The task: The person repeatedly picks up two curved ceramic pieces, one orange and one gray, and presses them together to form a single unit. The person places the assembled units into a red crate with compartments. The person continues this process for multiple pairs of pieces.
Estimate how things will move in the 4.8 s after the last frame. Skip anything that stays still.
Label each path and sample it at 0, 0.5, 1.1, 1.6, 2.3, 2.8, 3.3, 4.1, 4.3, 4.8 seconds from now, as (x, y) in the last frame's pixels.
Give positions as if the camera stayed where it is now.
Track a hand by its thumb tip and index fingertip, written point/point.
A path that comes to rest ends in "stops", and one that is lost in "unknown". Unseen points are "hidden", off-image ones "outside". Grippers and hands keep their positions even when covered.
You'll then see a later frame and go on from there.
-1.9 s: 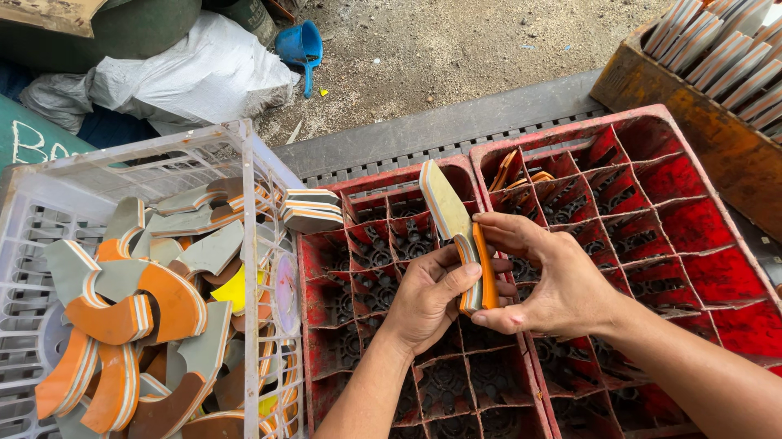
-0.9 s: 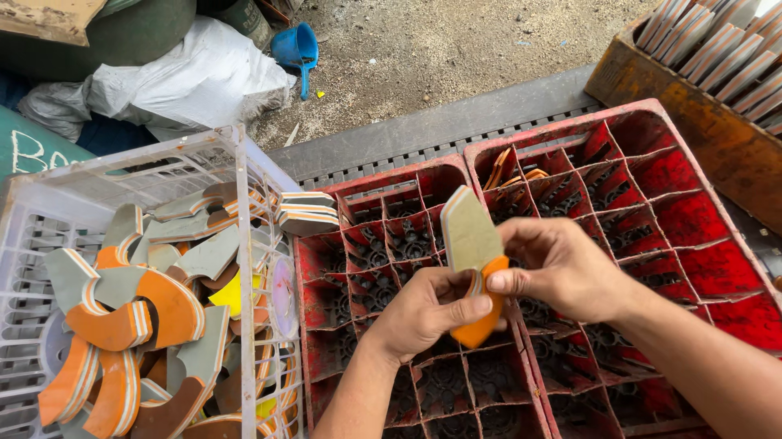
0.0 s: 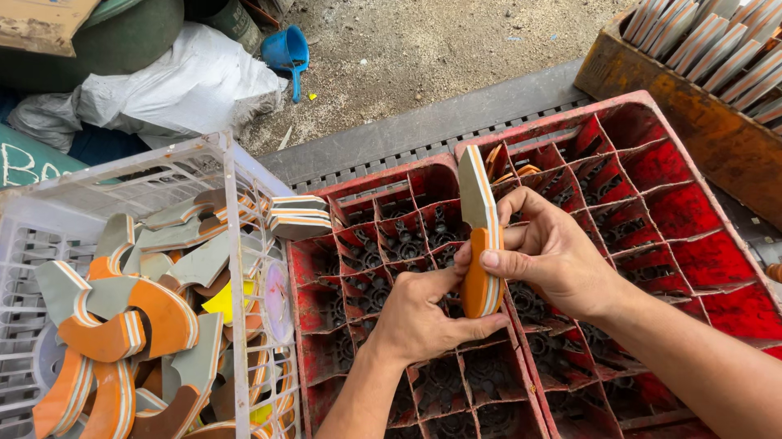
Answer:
gray layered piece with orange curved end: (481, 232) (474, 223) (487, 229) (490, 203) (170, 244) stops
gray layered knife-shaped piece: (298, 201) (298, 201) (298, 201) (298, 201) (298, 201) (295, 204) (277, 214) (460, 237) (440, 226) (440, 225)
thin curved orange piece: (519, 172) (519, 172) (519, 172) (519, 172) (519, 172) (519, 172) (519, 172) (519, 172) (519, 172) (530, 141)
left hand: (504, 325)/(487, 268) (501, 304)/(462, 255) (487, 296)/(458, 321) (496, 315)/(462, 316) (474, 283)/(452, 307) (463, 279)/(454, 280) (454, 283)/(454, 277) (442, 274)/(473, 251) (434, 256)/(453, 241) (435, 251)/(453, 238)
right hand: (492, 253)/(501, 224) (489, 239)/(476, 214) (490, 233)/(472, 220) (480, 197)/(478, 201) (473, 140)/(482, 131) (306, 242)/(314, 220) (279, 241)/(277, 223) (447, 181)/(437, 185) (515, 165)/(509, 157) (542, 123)/(536, 125)

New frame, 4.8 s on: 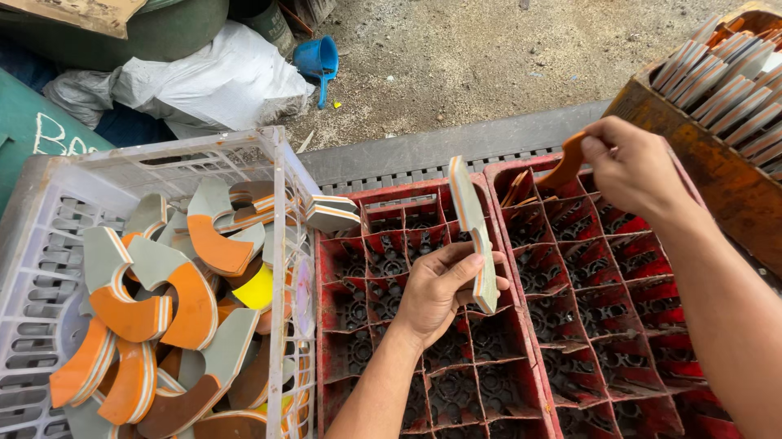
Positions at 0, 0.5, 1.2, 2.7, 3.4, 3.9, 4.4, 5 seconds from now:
gray layered knife-shaped piece: (475, 234) (476, 232) (491, 245) (496, 248) (492, 253) (525, 244) (537, 236) (531, 233)
thin curved orange piece: (565, 163) (543, 246) (512, 279) (511, 280) (507, 288) (519, 283) (519, 273) (516, 272)
left hand: (477, 257)/(492, 247) (483, 255)/(499, 249) (503, 271)/(511, 263) (512, 284)/(517, 265) (507, 291)/(522, 274) (514, 288)/(517, 273) (531, 315)/(513, 253) (528, 308)/(513, 252)
right hand: (584, 147)/(576, 148) (535, 234)/(526, 214) (512, 263)/(509, 248) (515, 264)/(512, 250) (514, 267)/(509, 251) (551, 250)/(532, 238) (546, 261)/(542, 239) (542, 260)/(540, 238)

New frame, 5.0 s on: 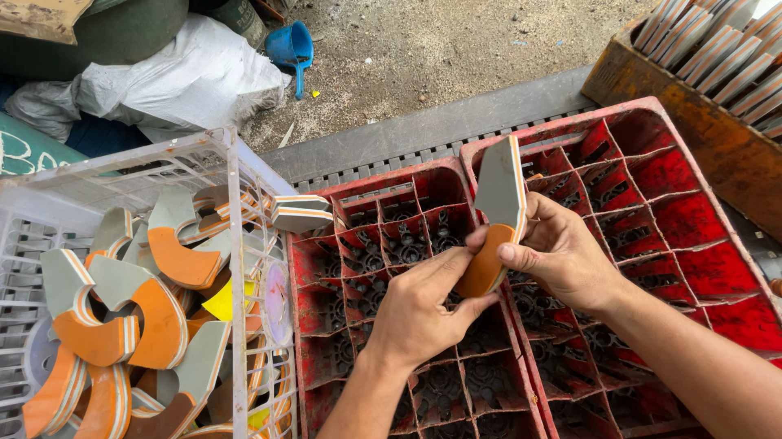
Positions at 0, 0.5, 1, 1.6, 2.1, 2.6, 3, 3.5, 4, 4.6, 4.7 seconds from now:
gray layered knife-shaped piece: (500, 219) (499, 217) (496, 220) (758, 59) (711, 78) (582, 147) (563, 180) (541, 203) (526, 212) (513, 213) (512, 214)
thin curved orange piece: hidden hidden hidden (509, 161) (531, 152) (555, 143) (529, 191) (491, 251) stops
left hand: (496, 299)/(477, 243) (490, 281)/(468, 288) (491, 284)/(474, 295) (498, 167)/(490, 155) (521, 166)/(520, 155) (544, 128)/(518, 142) (542, 231)/(528, 219) (508, 276)/(484, 245) (502, 274)/(482, 245) (500, 264)/(492, 242) (496, 264)/(490, 242)
right hand: (505, 249)/(504, 225) (511, 238)/(501, 213) (504, 238)/(498, 220) (698, 86)/(698, 43) (669, 101)/(660, 71) (586, 159)/(581, 115) (543, 204)/(519, 178) (516, 223)/(499, 200) (501, 240)/(484, 217) (494, 236)/(483, 222) (494, 236)/(485, 219)

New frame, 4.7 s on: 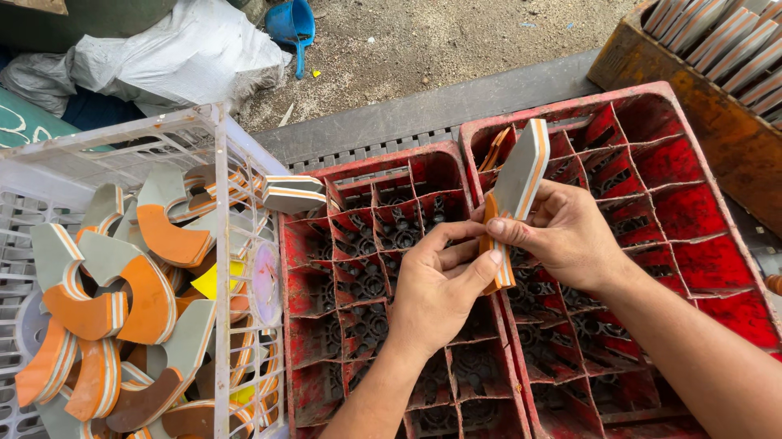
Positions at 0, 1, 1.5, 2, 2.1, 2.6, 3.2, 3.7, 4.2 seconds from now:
gray layered knife-shaped piece: (513, 202) (504, 206) (510, 206) (492, 193) (491, 192) (512, 194) (535, 204) (468, 210) (482, 212)
thin curved orange piece: hidden hidden hidden (494, 238) (492, 236) (513, 240) (501, 255) (472, 251) hidden
thin curved orange piece: (490, 238) (486, 238) (491, 236) hidden hidden hidden hidden (455, 251) (471, 246)
left hand: (495, 253)/(490, 230) (491, 249)/(482, 228) (497, 256)/(494, 239) (495, 264)/(475, 214) (483, 261)/(455, 209) (517, 275)/(484, 223) (543, 285)/(496, 239) (500, 259)/(484, 255) (496, 256)/(472, 258)
right hand: (494, 224)/(486, 207) (489, 228)/(483, 206) (492, 224)/(486, 208) (501, 209)/(500, 192) (509, 204)/(498, 192) (525, 205)/(503, 193) (520, 245)/(488, 209) (488, 230)/(472, 230) (489, 238)/(482, 250)

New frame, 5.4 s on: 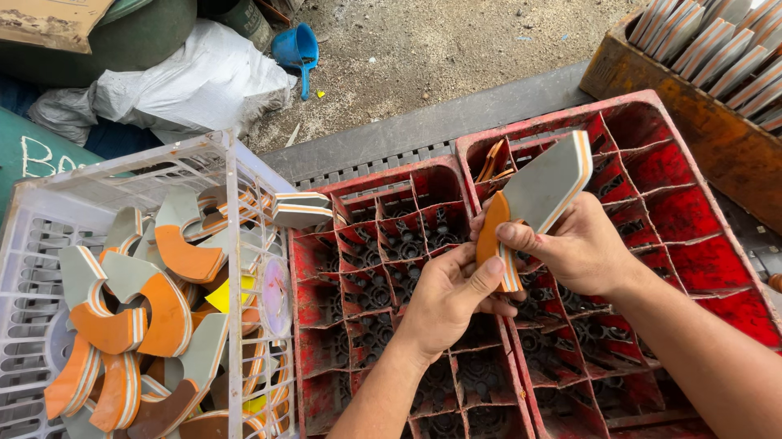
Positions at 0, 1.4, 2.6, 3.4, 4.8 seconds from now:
gray layered knife-shaped piece: (529, 207) (576, 237) (529, 204) (486, 205) (484, 202)
thin curved orange piece: hidden hidden (522, 255) hidden (483, 241)
thin curved orange piece: (492, 235) (534, 278) hidden (483, 250) hidden
left hand: (493, 258)/(508, 257) (544, 291)/(548, 290) (526, 288)/(507, 255) (508, 276)/(485, 233) (482, 256)/(474, 245)
right hand: (501, 229)/(488, 219) (610, 153)/(554, 235) (551, 211)/(515, 208) (496, 231)/(513, 229) (495, 217)/(491, 200)

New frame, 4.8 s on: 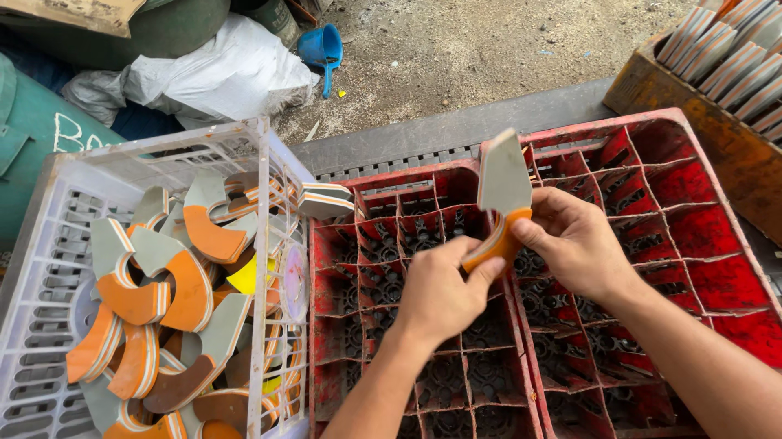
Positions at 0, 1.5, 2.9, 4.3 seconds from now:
gray layered knife-shaped piece: (502, 205) (118, 307) stops
gray layered knife-shaped piece: (326, 191) (289, 201) (432, 194) (466, 198)
thin curved orange piece: hidden (481, 173) (520, 150) (482, 241)
left hand: (500, 256)/(492, 246) (442, 229)/(426, 231) (441, 220)/(442, 196) (470, 230)/(466, 204)
right hand: (514, 220)/(509, 203) (315, 226)/(319, 213) (547, 126)/(542, 121) (480, 218)/(481, 197)

